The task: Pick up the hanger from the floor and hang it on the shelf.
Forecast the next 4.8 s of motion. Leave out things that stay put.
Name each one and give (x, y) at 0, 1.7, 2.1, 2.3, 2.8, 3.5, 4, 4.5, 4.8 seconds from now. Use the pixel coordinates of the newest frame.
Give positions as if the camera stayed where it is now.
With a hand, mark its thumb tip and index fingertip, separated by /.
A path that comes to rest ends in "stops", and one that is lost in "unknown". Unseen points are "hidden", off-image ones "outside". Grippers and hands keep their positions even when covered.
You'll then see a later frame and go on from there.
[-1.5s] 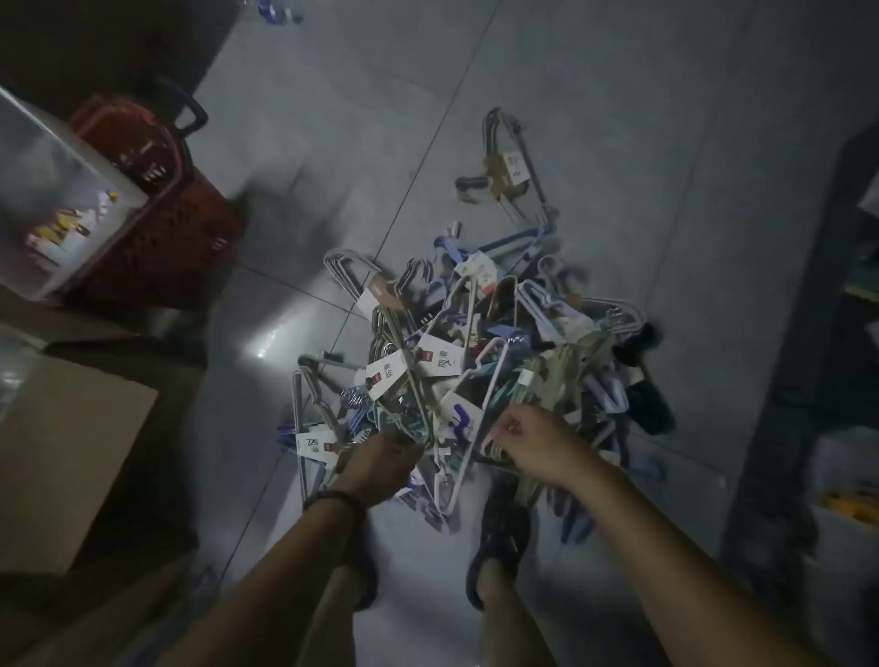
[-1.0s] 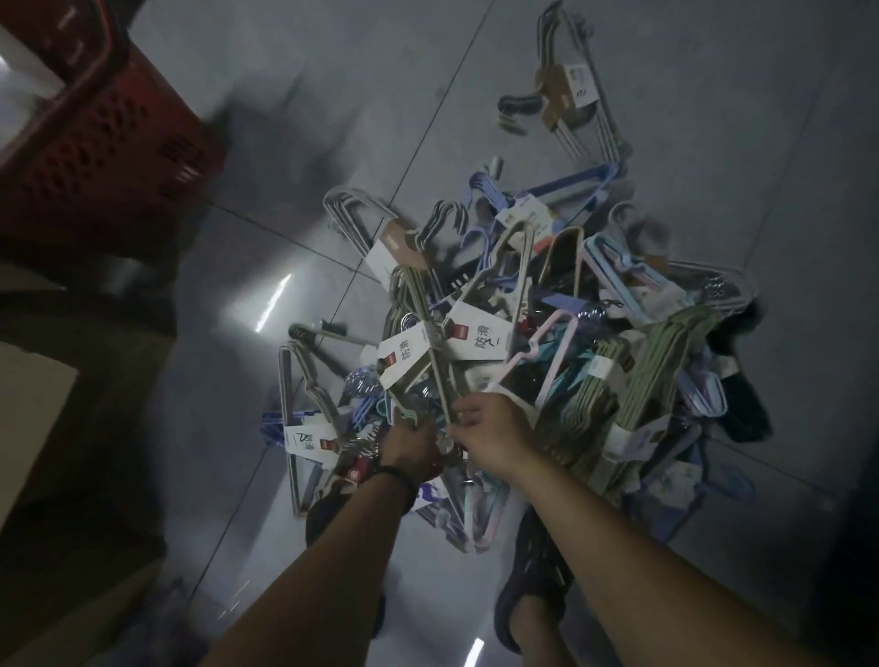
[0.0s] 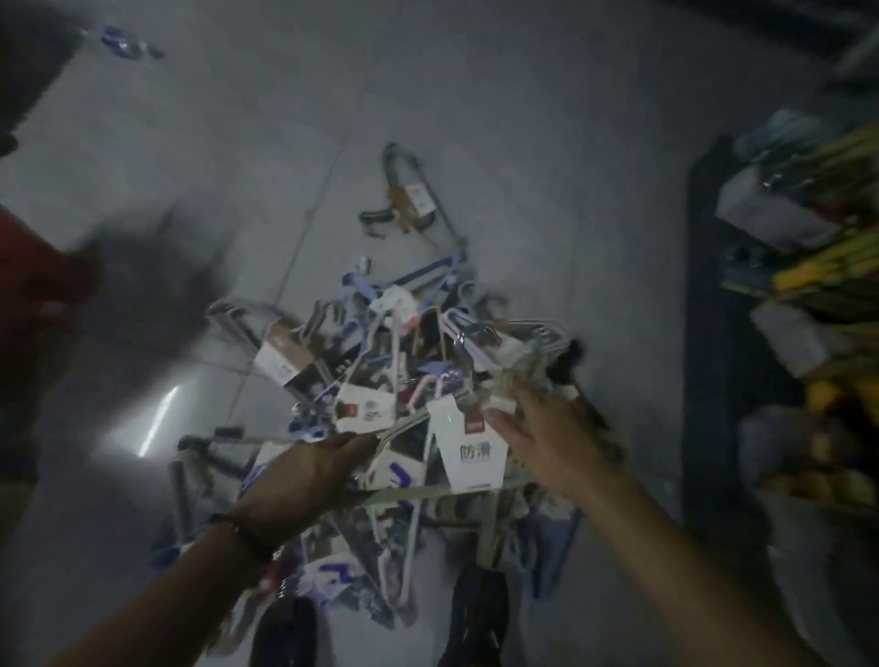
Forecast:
green hanger bundle with white label: (467, 447) (578, 546) outside outside hidden hidden hidden hidden hidden
green hanger bundle with white label: (501, 509) (580, 518) (690, 627) outside hidden hidden hidden hidden hidden
left hand: (363, 485)/(379, 444) (552, 505)/(563, 497) (743, 658)/(650, 583) outside unknown
right hand: (489, 406)/(504, 401) (605, 540)/(590, 539) (746, 643)/outside outside unknown

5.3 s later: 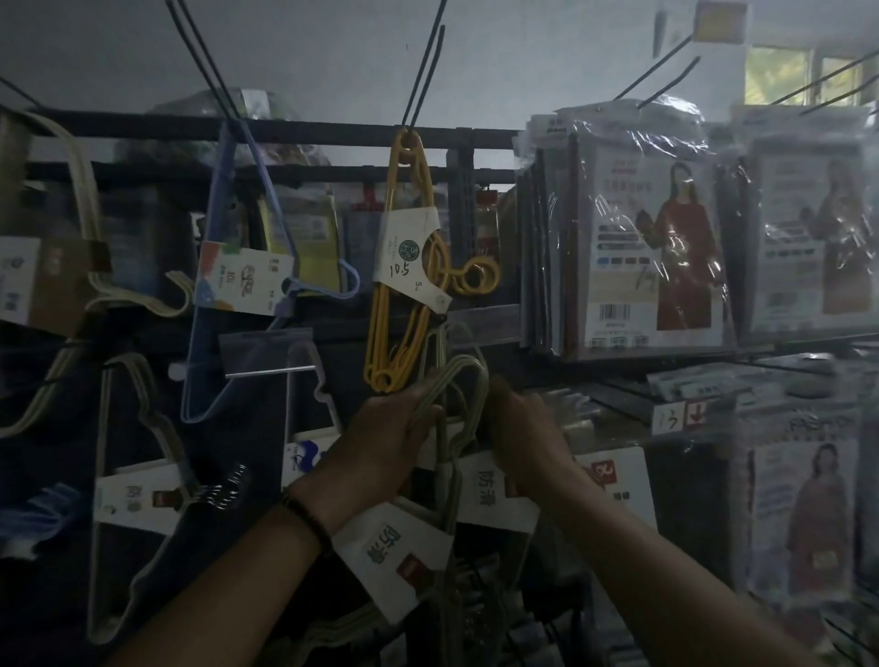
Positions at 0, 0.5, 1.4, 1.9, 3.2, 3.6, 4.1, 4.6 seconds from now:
green hanger bundle with white label: (396, 550) (386, 557) (472, 539) (489, 514) (464, 472) (449, 446) (429, 487) hidden
green hanger bundle with white label: (488, 488) (451, 459) (453, 440) (453, 440) (453, 440) (453, 440) (453, 440) hidden
left hand: (436, 404)/(448, 382) (398, 415)/(415, 401) (449, 391)/(440, 400) (486, 489)/(457, 411) (467, 480)/(449, 407) (435, 498)/(424, 502) outside unknown
right hand: (483, 412)/(481, 402) (455, 404)/(457, 406) (486, 464)/(491, 451) (499, 432)/(505, 420) (482, 401)/(480, 401) (466, 414)/(483, 393) outside unknown

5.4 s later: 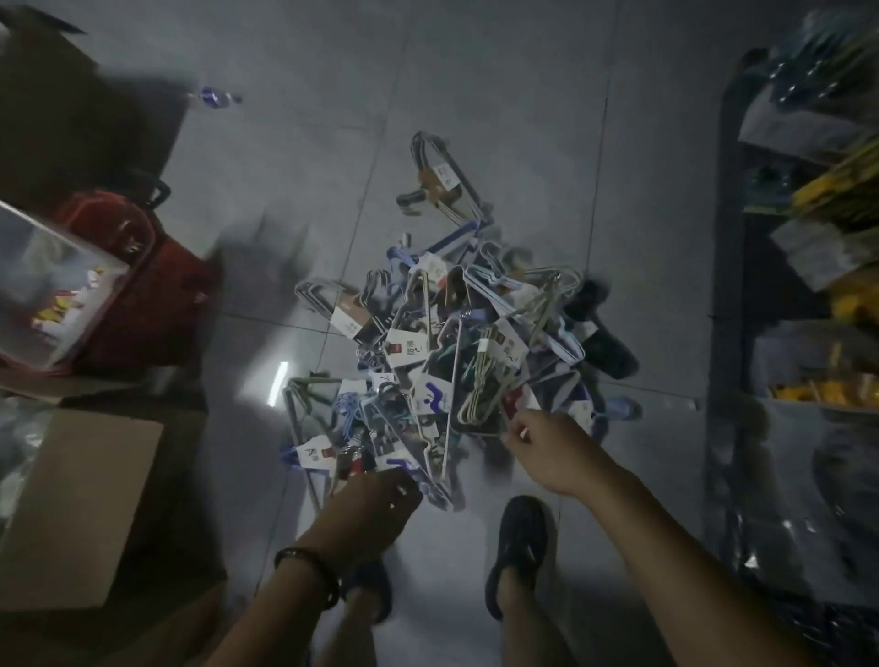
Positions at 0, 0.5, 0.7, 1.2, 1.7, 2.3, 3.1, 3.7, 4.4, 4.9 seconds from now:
green hanger bundle with marked white label: (500, 351) (491, 348) (495, 349) (442, 376) (430, 398) (429, 400) (423, 389) (418, 310) hidden hidden
pink and blue hanger bundle: (434, 393) (434, 393) (432, 390) (433, 389) (429, 404) (429, 406) (421, 400) (430, 343) hidden hidden
left hand: (415, 488)/(419, 488) (442, 412)/(431, 397) (441, 413)/(429, 397) (430, 391)/(436, 390) (428, 401)/(413, 404) (428, 413)/(428, 414) (422, 412)/(430, 414) (403, 355)/(406, 294) unknown
right hand: (505, 429)/(516, 445) (466, 376)/(484, 370) (472, 370)/(481, 371) (437, 442)/(437, 434) (441, 407)/(450, 404) (434, 416)/(446, 401) (430, 412)/(437, 403) (437, 341)/(473, 228) unknown

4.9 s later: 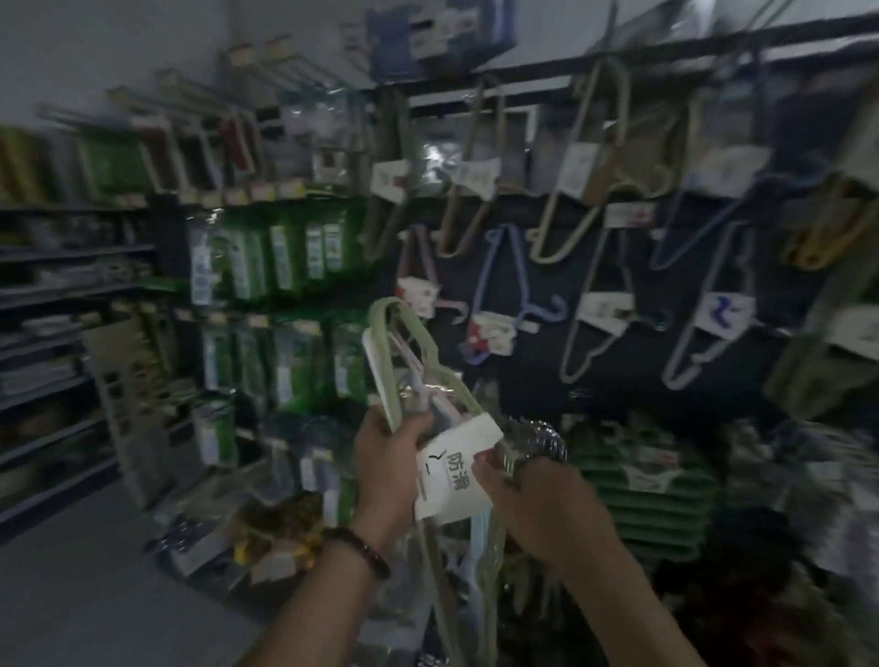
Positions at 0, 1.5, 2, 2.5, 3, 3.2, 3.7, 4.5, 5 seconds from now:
green hanger bundle with marked white label: (456, 468) outside outside outside outside outside stops
pink and blue hanger bundle: (453, 488) (870, 373) outside (860, 372) (802, 373) (786, 367) (806, 344) (754, 324) (741, 308)
left hand: (431, 421)/(421, 422) outside outside outside (811, 285)/(817, 297) (779, 279)/(779, 296) (804, 303)/(793, 251) (760, 324)/(763, 283) (716, 351)/(706, 349)
right hand: (473, 459)/(509, 501) outside outside outside outside (822, 285)/(823, 305) (809, 285)/(811, 282) (775, 286)/(781, 281) (746, 290)/(771, 282)

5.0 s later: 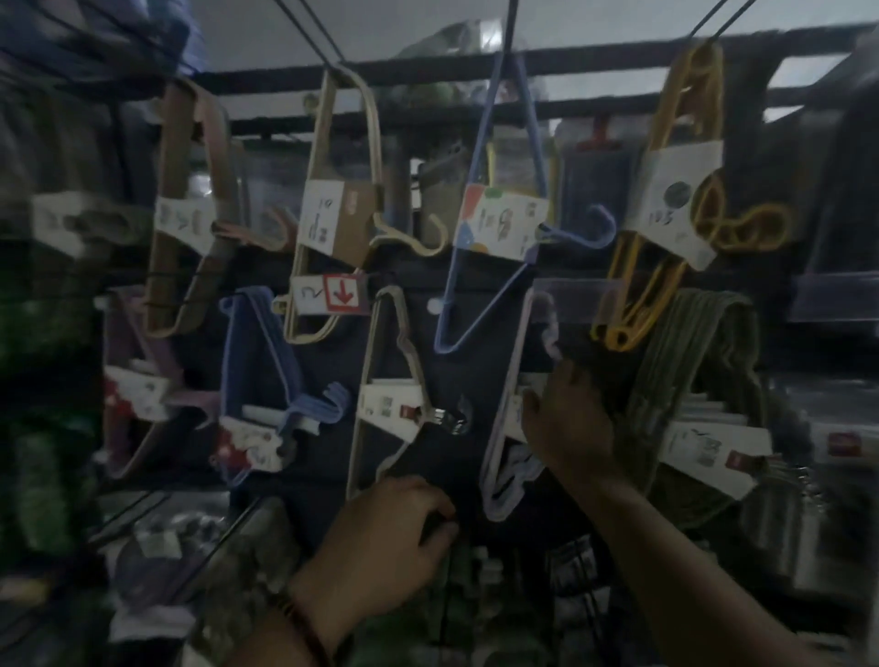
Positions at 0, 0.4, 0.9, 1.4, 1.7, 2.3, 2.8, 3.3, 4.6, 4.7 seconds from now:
pink and blue hanger bundle: (529, 413) (485, 499) hidden hidden hidden hidden hidden hidden hidden hidden
left hand: (462, 521)/(460, 507) outside unknown
right hand: (526, 392)/(556, 378) outside unknown

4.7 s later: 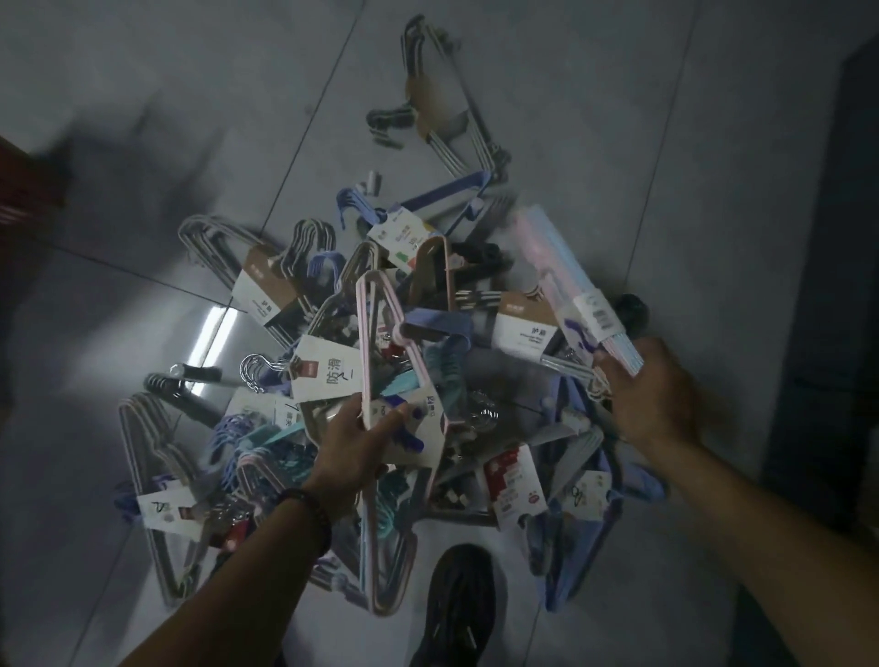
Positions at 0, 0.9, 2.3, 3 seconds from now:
pink and blue hanger bundle: (407, 426) (419, 433) (422, 414) (422, 414)
pink and blue hanger bundle: (591, 314) (603, 348) (626, 344) (598, 388)
gray hanger bundle with brown label: (526, 327) (526, 327) (526, 327) (576, 350)
left hand: (402, 407)/(403, 408) (417, 420)/(389, 396) (554, 367)/(571, 327) (556, 377)/(540, 365)
right hand: (605, 354)/(618, 355) (583, 387)/(601, 378) (604, 379)/(612, 375) (580, 423)/(592, 421)

